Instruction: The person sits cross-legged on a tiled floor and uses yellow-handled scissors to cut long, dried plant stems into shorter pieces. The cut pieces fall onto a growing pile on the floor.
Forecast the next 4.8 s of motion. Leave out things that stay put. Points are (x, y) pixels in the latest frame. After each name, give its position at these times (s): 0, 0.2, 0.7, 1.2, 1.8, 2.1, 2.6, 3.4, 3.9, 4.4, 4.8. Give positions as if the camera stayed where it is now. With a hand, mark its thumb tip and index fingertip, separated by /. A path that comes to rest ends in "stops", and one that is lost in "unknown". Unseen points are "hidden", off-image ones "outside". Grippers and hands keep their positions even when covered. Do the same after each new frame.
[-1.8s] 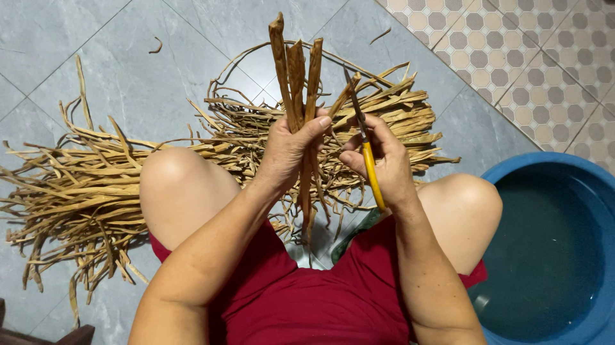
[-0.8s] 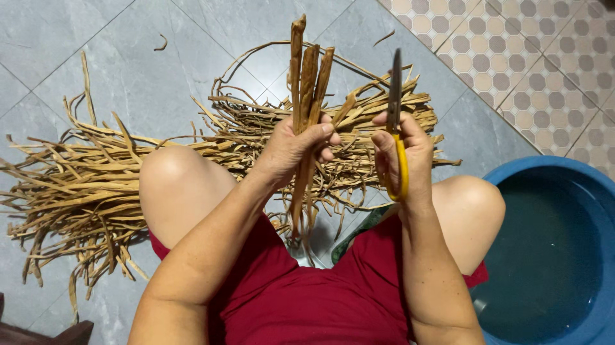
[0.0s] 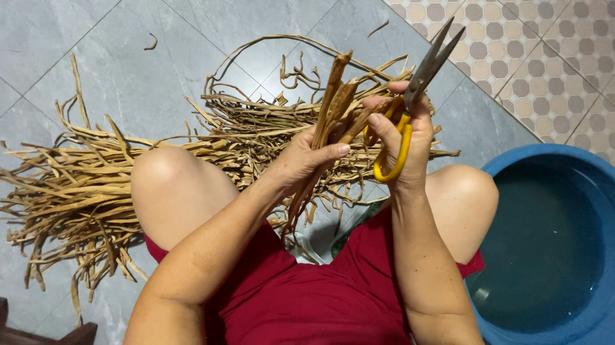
yellow-handled scissors: (407, 107) (411, 105) (361, 136) (349, 137) (377, 121) (384, 115) (395, 111) (357, 134) (354, 135) (346, 137) (349, 138)
bundle of dried stems: (319, 144) (317, 145) (305, 135) (310, 136) (312, 137) (332, 148) (321, 145) (304, 135) stops
left hand: (346, 149)/(348, 135) (346, 147)/(345, 128) (317, 114)/(324, 114) (321, 117)/(332, 119) (332, 123)/(336, 119) (350, 151)/(351, 125) (345, 130)/(341, 142) (320, 116)/(315, 108) (316, 113)/(321, 110) (316, 115)/(326, 122) (318, 113)/(328, 121)
right hand: (372, 117)/(395, 88) (376, 116)/(398, 87) (332, 149)/(350, 109) (321, 148)/(342, 115) (345, 129)/(364, 103) (354, 123)/(376, 99) (364, 120)/(385, 97) (330, 146)/(350, 108) (328, 148)/(342, 116) (323, 149)/(335, 122) (330, 145)/(332, 130)

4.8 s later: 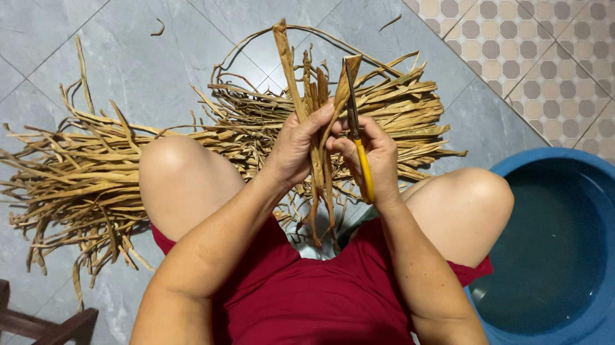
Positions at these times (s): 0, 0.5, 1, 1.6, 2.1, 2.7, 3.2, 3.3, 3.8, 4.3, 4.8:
yellow-handled scissors: (356, 134) (387, 121) (380, 129) (369, 143) (380, 136) (392, 124) (395, 113) (402, 113) (402, 115) (408, 110) (352, 143)
bundle of dried stems: (315, 129) (315, 131) (322, 135) (307, 127) (299, 123) (296, 124) (342, 149) (339, 150) (332, 148) (330, 150) (311, 135)
left hand: (326, 107)/(335, 116) (336, 113)/(343, 122) (342, 128)/(350, 115) (324, 118)/(334, 93) (322, 107)/(326, 110) (322, 112)/(322, 111) (364, 164)/(352, 130) (368, 168)/(352, 126) (353, 143)/(352, 129) (352, 144)/(358, 138) (326, 111)/(326, 108)
right hand: (336, 140)/(339, 125) (361, 126)/(372, 115) (350, 137)/(370, 104) (347, 154)/(369, 121) (356, 148)/(368, 122) (368, 131)/(377, 117) (366, 119)/(387, 96) (375, 120)/(390, 95) (375, 129)/(385, 101) (378, 123)/(393, 96) (325, 159)/(341, 117)

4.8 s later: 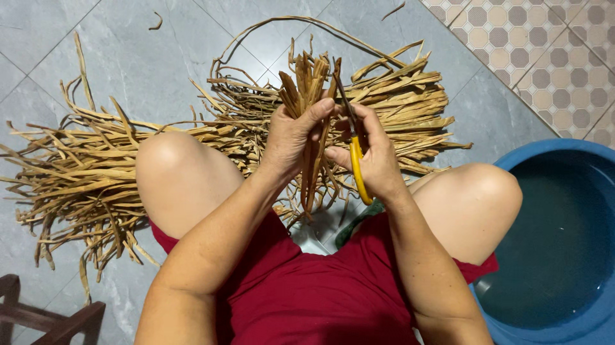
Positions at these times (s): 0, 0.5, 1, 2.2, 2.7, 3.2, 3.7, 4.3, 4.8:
yellow-handled scissors: (354, 137) (351, 130) (366, 121) (454, 91) (385, 127) (356, 138) (355, 133) (356, 133) (381, 130)
bundle of dried stems: (312, 129) (317, 129) (319, 126) (324, 98) (193, 65) (176, 65) (178, 68) (176, 67) (147, 72)
left hand: (327, 104)/(327, 101) (333, 105)/(333, 100) (326, 103)/(332, 104) (345, 100)/(357, 116) (172, 37)/(193, 22) (159, 44)/(191, 35) (167, 41)/(193, 27) (168, 44)/(198, 33) (96, 54)/(106, 32)
right hand: (326, 154)/(342, 110) (327, 143)/(339, 112) (333, 140)/(354, 107) (421, 101)/(447, 67) (365, 141)/(369, 111) (345, 145)/(337, 130) (347, 141)/(335, 132) (347, 140)/(340, 132) (369, 141)/(363, 120)

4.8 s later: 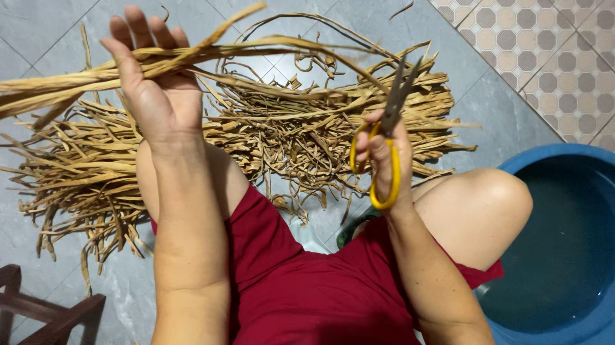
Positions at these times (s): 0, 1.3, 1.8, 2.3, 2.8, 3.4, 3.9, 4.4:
yellow-handled scissors: (387, 129) (370, 134) (323, 164) (335, 145) (351, 151) (390, 131) (388, 138) (333, 134)
bundle of dried stems: (154, 65) (153, 64) (147, 64) (157, 68) (142, 65) (145, 71) (320, 81) (314, 135)
left hand: (103, 45)/(114, 24) (103, 41)/(122, 33) (93, 51)/(102, 28) (114, 51)/(126, 31) (81, 53)/(89, 29) (95, 47)/(113, 31) (331, 88)/(320, 76) (325, 144)/(318, 138)
right hand: (376, 140)/(369, 120) (364, 131)/(353, 130) (303, 175)/(311, 156) (325, 145)/(320, 150) (343, 147)/(337, 140) (389, 119)/(376, 122) (361, 134)/(389, 109) (335, 148)/(339, 117)

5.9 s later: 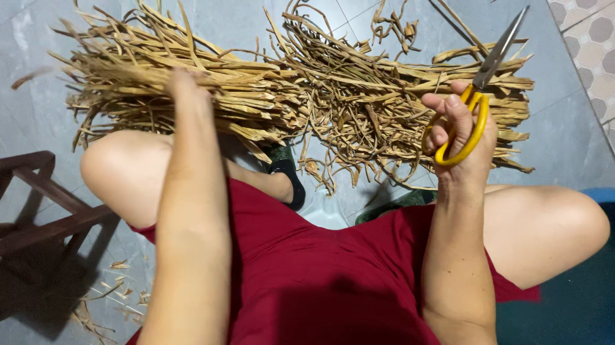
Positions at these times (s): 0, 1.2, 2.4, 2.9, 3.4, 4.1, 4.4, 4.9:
yellow-handled scissors: (476, 91) outside outside (610, 109) (586, 90) (513, 82) (506, 88) (484, 90)
bundle of dried stems: hidden (408, 112) (425, 63) outside outside (412, 98) (416, 97) (407, 93)
left hand: (174, 57)/(180, 57) (415, 125)/(417, 121) (428, 81)/(435, 66) outside outside (428, 111)/(427, 103) (428, 108)/(431, 103) (423, 102)/(434, 91)
right hand: (455, 98)/(461, 87) outside outside (609, 99)/(607, 83) (582, 81)/(580, 67) (476, 92)/(515, 61) (463, 97)/(496, 65) (449, 101)/(481, 66)

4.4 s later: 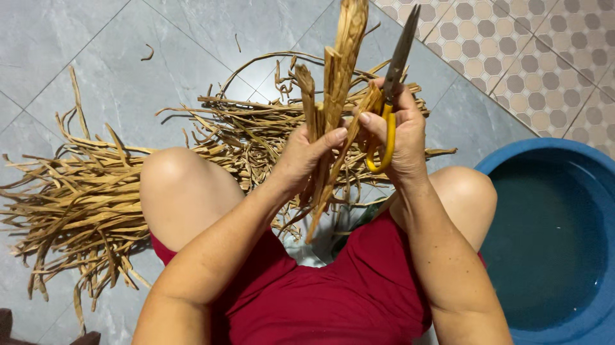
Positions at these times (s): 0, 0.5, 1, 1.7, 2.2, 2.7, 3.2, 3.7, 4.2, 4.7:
yellow-handled scissors: (389, 99) (374, 106) (368, 120) (345, 137) (364, 120) (371, 111) (397, 98) (374, 111) (347, 138) (348, 135)
bundle of dried stems: (329, 129) (320, 129) (313, 126) (307, 125) (314, 128) (326, 139) (337, 147) (318, 137) (307, 130) (307, 130)
left hand: (342, 134)/(345, 128) (335, 131)/(341, 120) (330, 119)/(333, 113) (322, 115)/(322, 111) (328, 122)/(331, 117) (340, 139)/(346, 133) (346, 147)/(351, 144) (337, 135)/(335, 128) (327, 124)/(323, 121) (327, 124)/(324, 120)
right hand: (362, 116)/(375, 85) (353, 124)/(364, 90) (342, 131)/(359, 94) (322, 151)/(341, 116) (337, 133)/(349, 113) (349, 123)/(362, 100) (367, 108)/(380, 87) (345, 125)/(364, 94) (319, 151)/(342, 112) (324, 142)/(332, 121)

